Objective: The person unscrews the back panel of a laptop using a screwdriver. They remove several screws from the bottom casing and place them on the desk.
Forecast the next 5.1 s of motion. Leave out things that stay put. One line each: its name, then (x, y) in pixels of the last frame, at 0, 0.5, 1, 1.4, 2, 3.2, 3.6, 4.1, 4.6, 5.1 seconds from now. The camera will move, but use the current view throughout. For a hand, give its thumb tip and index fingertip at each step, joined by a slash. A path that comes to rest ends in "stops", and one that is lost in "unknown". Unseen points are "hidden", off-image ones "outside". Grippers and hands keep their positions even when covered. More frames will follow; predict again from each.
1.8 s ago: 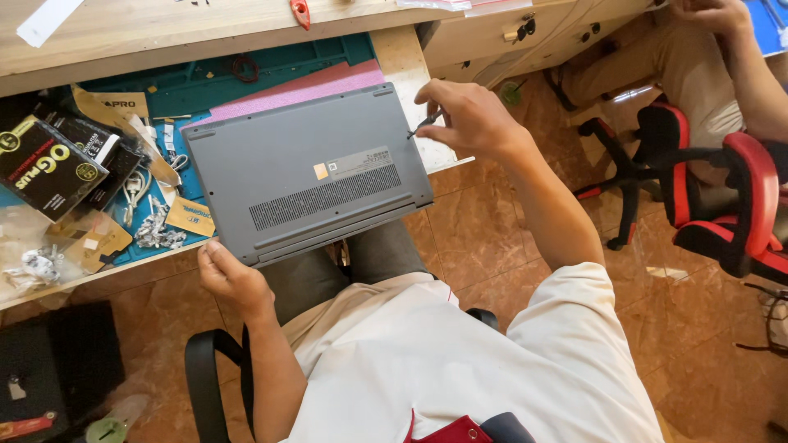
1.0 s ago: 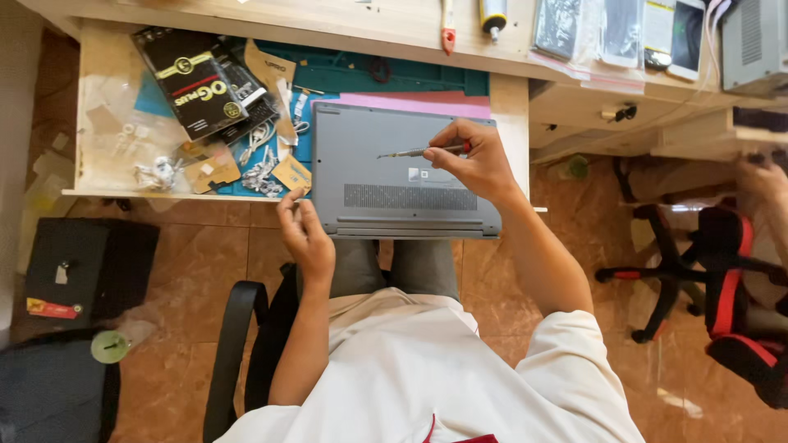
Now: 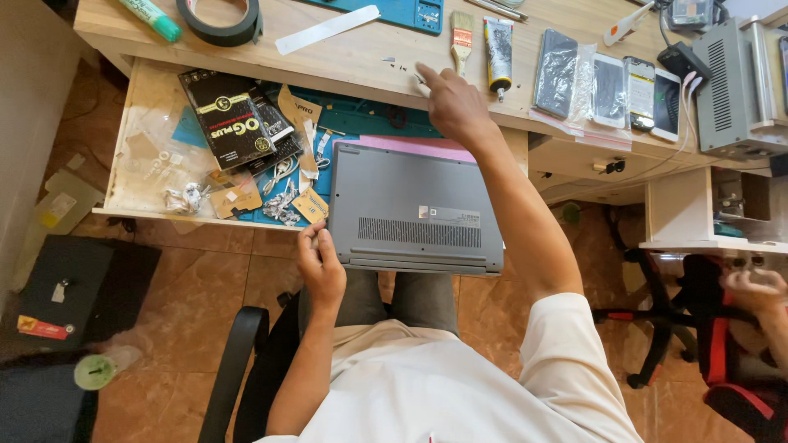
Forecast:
small precision screwdriver: (420, 82) (365, 187) (346, 187) (334, 186) (334, 181) (339, 178) (340, 179) (337, 180) (337, 179) (345, 178)
right hand: (441, 95)/(421, 69) (370, 192)/(367, 188) (350, 191)/(343, 186) (339, 187)/(325, 180) (336, 189)/(313, 162) (340, 182)/(319, 160) (339, 189)/(323, 160) (337, 189)/(324, 160) (339, 190)/(326, 164) (341, 189)/(333, 168)

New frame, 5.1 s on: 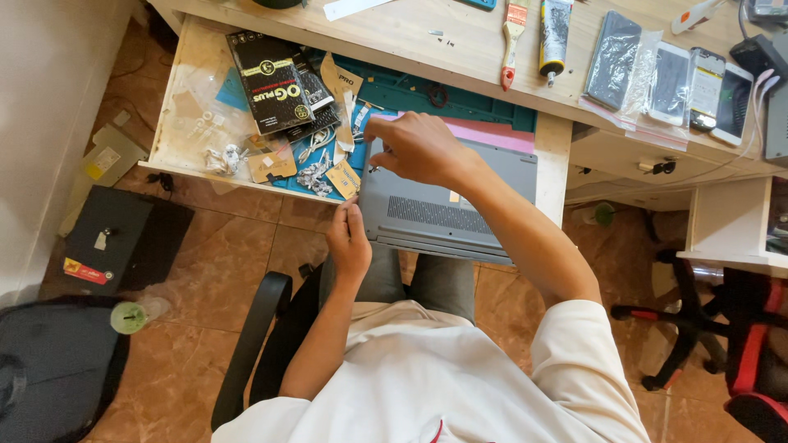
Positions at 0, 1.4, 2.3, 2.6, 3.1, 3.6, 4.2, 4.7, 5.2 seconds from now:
small precision screwdriver: (382, 151) (392, 156) (467, 61) (464, 56) (403, 121) (400, 111) (386, 105) stops
tiny black screw: (372, 170) (368, 173) (456, 46) stops
right hand: (377, 162)/(371, 141) (389, 161)/(390, 155) (479, 84)/(462, 56) (478, 80)/(458, 54) (425, 123)/(413, 110) (405, 110)/(403, 108) (386, 105)/(383, 93) (380, 101)/(373, 84) (383, 93)/(381, 80)

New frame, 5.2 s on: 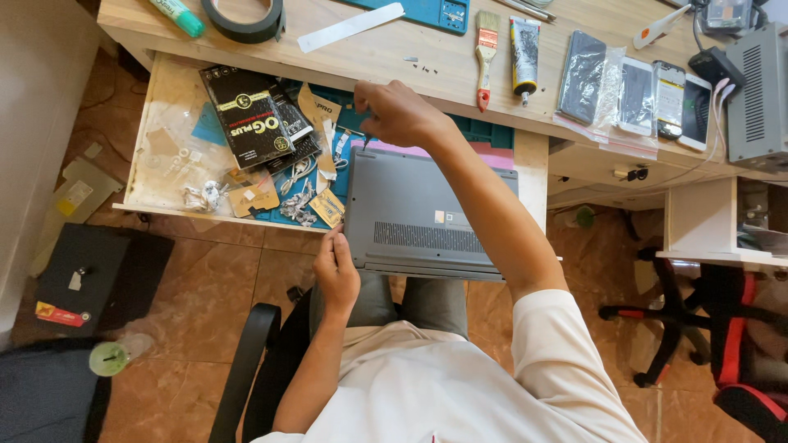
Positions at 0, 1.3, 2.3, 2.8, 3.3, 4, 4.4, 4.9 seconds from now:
small precision screwdriver: (368, 134) (369, 132) (368, 132) (371, 134) (371, 135) (381, 134) (395, 131) (467, 95)
tiny black screw: (363, 150) (367, 152) (365, 152) (367, 153) (366, 153) (366, 153) (370, 147) (451, 79)
right hand: (365, 124)/(363, 112) (371, 130)/(360, 110) (370, 132)/(364, 111) (373, 135)/(369, 108) (371, 134)/(361, 110) (377, 138)/(376, 116) (393, 133)/(396, 124) (475, 111)/(473, 82)

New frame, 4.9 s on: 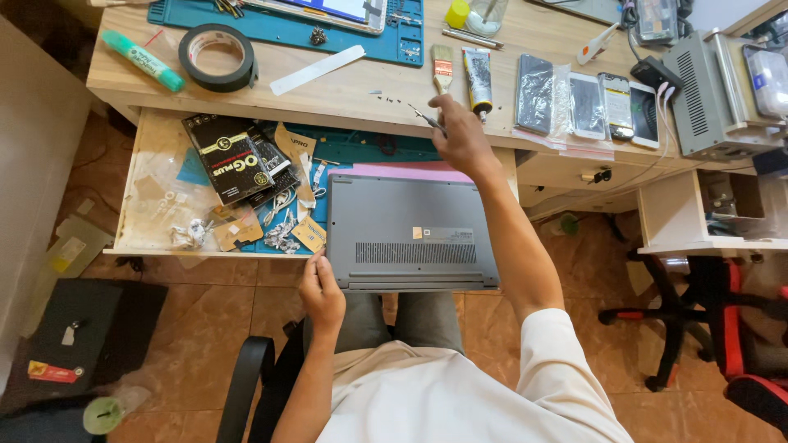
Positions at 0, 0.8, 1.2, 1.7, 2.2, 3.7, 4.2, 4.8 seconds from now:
small precision screwdriver: (427, 118) (422, 112) (421, 167) (399, 172) (387, 164) stops
right hand: (436, 132)/(431, 106) (433, 123)/(417, 100) (421, 170)/(416, 162) (404, 171)/(400, 167) (387, 167)/(382, 162) (381, 157)/(384, 144) stops

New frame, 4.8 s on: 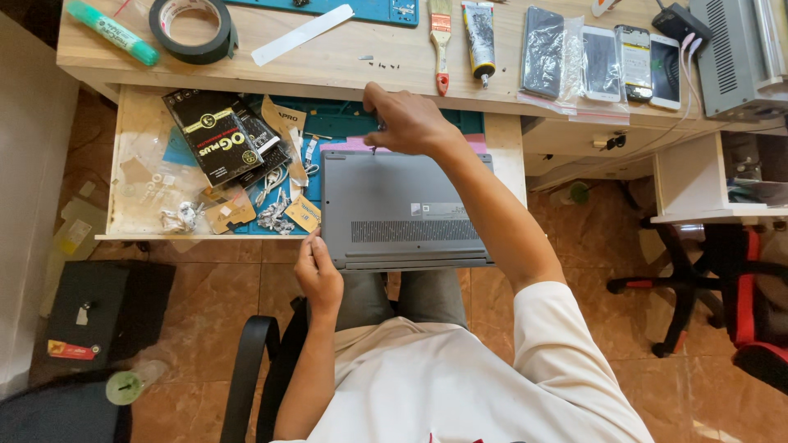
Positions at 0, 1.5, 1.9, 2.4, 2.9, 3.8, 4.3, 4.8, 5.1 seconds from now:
small precision screwdriver: (377, 137) (380, 137) (385, 140) (421, 90) (415, 85) (481, 152) (466, 148) (460, 144) (459, 143)
tiny black screw: (373, 154) (373, 156) (375, 154) (401, 75) (400, 69) hidden hidden hidden hidden
right hand: (374, 135)/(371, 114) (377, 138)/(370, 112) (385, 138)/(382, 123) (433, 101)/(429, 82) (419, 98)/(403, 78) (487, 154)/(487, 146) (469, 148)/(468, 143) (461, 142)/(458, 140) (462, 144)/(462, 139)

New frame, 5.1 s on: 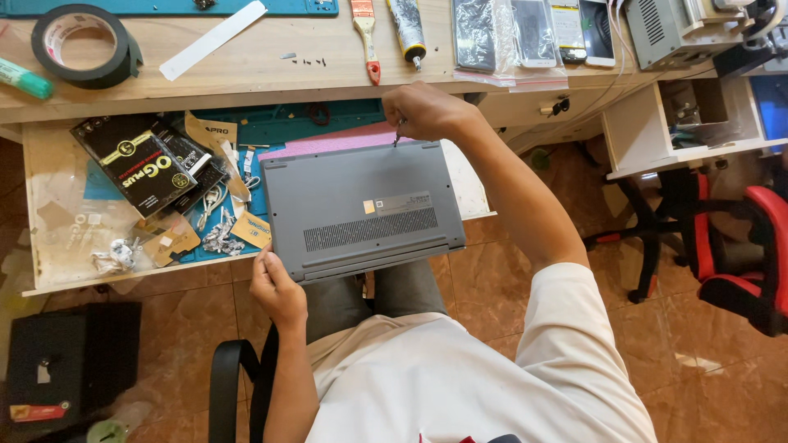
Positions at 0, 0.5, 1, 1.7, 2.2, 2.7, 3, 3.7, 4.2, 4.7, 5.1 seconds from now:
small precision screwdriver: (398, 132) (399, 132) (399, 135) (398, 132) (402, 130) (401, 131) (402, 132) (406, 132) (406, 132) (359, 69) (339, 78)
tiny black screw: (395, 145) (395, 146) (393, 146) (395, 146) (394, 145) (395, 146) (395, 147) (396, 145) (395, 146) (337, 48) (327, 65)
right hand: (401, 132)/(400, 128) (404, 131)/(400, 126) (400, 126)/(400, 112) (393, 127)/(391, 109) (400, 127)/(402, 113) (402, 126)/(398, 109) (404, 130)/(396, 110) (405, 125)/(402, 108) (406, 129)/(406, 118) (370, 87)/(373, 76) (351, 89)/(333, 76)

